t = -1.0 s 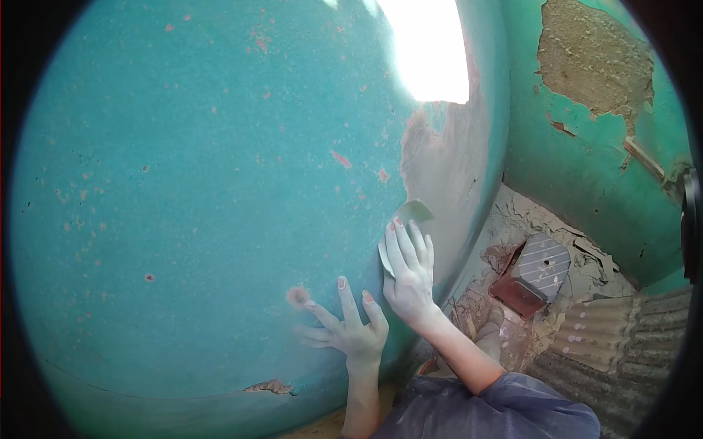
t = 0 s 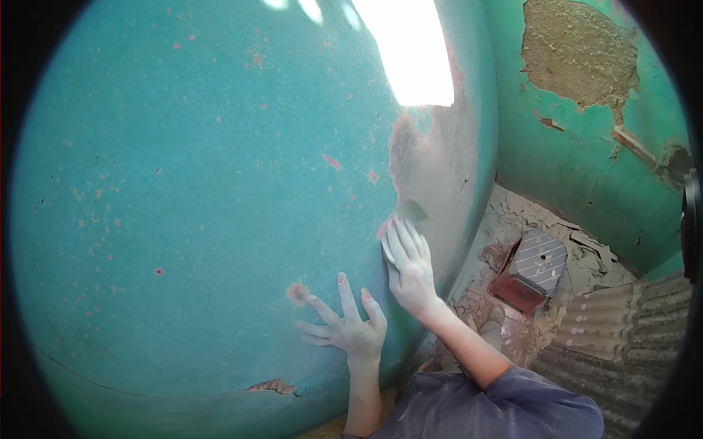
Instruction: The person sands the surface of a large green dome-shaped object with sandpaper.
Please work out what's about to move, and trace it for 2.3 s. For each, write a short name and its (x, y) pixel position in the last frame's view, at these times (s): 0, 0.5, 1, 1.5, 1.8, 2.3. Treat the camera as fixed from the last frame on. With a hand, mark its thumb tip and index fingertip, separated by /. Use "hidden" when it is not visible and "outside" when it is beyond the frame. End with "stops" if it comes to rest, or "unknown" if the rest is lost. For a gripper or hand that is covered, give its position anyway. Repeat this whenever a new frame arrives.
gray-green sandpaper sheet: (403, 225) (413, 200) (415, 224) (407, 236) (406, 240) (408, 199)
right hand: (395, 260)/(388, 228) (400, 240)/(401, 208) (404, 258)/(404, 230) (406, 265)/(401, 231) (405, 269)/(400, 235) (405, 240)/(397, 205)

